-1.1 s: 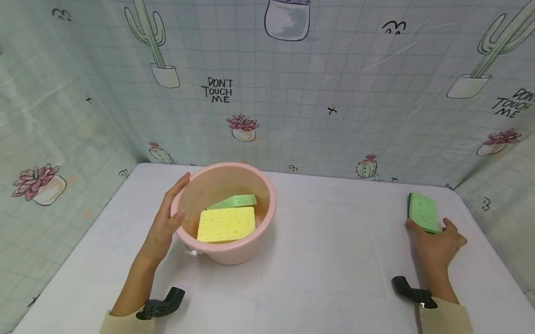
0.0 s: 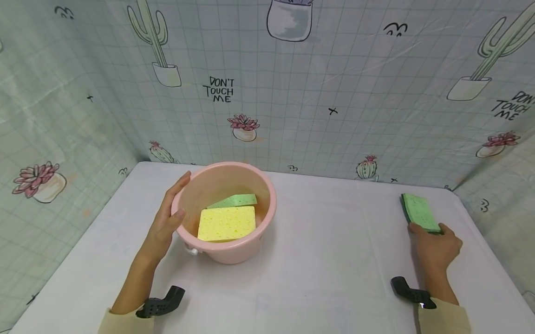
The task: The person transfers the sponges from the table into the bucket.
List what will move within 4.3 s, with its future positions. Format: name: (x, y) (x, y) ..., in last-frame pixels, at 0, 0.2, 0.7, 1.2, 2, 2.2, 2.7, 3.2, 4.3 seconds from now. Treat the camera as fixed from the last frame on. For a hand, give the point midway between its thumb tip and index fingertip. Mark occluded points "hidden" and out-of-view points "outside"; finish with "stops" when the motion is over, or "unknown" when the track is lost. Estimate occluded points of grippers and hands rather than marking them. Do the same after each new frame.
green sponge with dark scouring side: (420, 212) (422, 209) (406, 193) (385, 177) (327, 170) (315, 169) (288, 171) (253, 180) (220, 210)
right hand: (431, 227) (432, 221) (420, 206) (401, 191) (343, 182) (332, 181) (305, 182) (274, 189) (239, 212)

